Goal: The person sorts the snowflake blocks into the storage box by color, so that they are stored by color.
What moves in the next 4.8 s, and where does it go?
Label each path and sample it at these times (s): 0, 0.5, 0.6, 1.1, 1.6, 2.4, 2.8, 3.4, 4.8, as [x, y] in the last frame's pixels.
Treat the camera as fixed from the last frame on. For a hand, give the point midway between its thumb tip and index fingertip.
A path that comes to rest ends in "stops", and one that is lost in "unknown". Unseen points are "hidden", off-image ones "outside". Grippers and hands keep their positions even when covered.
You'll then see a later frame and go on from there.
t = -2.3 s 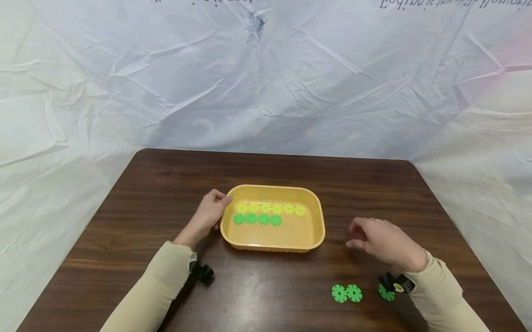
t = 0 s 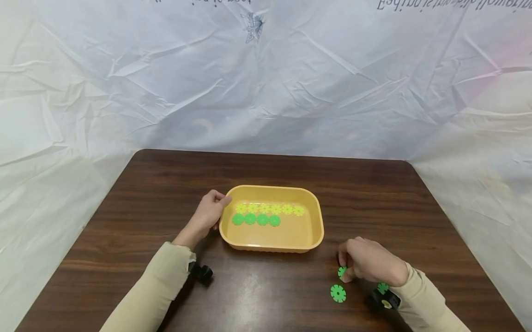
green snowflake block: [343, 273] [343, 265] [342, 257] [332, 214] [304, 213] [287, 223] stops
right hand: [347, 278] [347, 265] [346, 258] [337, 217] [308, 216] [292, 230] [290, 232] [287, 230] [353, 232]

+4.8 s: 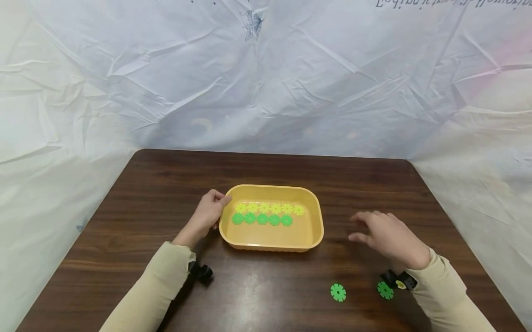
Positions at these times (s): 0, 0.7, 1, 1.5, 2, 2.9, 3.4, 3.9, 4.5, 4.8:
green snowflake block: [386, 290] [383, 289] [381, 287] [374, 275] [366, 267] [332, 204] [303, 213] [298, 217] stops
right hand: [352, 230] [377, 276] [384, 284] [381, 280] [370, 269] [337, 207] [307, 216] [299, 221] [298, 227] [298, 229]

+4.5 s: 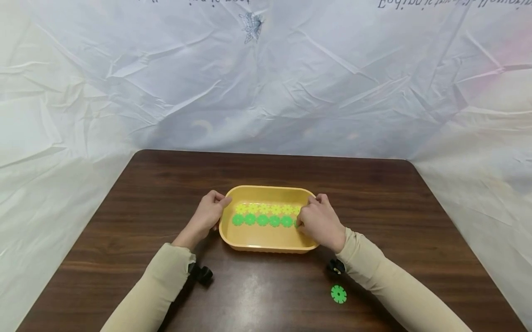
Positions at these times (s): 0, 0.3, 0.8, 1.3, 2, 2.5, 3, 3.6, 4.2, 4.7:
green snowflake block: [338, 294] [338, 294] [338, 294] [338, 294] [335, 297] [334, 289] [332, 287] [313, 283] [287, 233] [273, 231]
right hand: [300, 230] [299, 232] [300, 220] [337, 223] [337, 294] [339, 296] [339, 295] [321, 286] [287, 233] [277, 232]

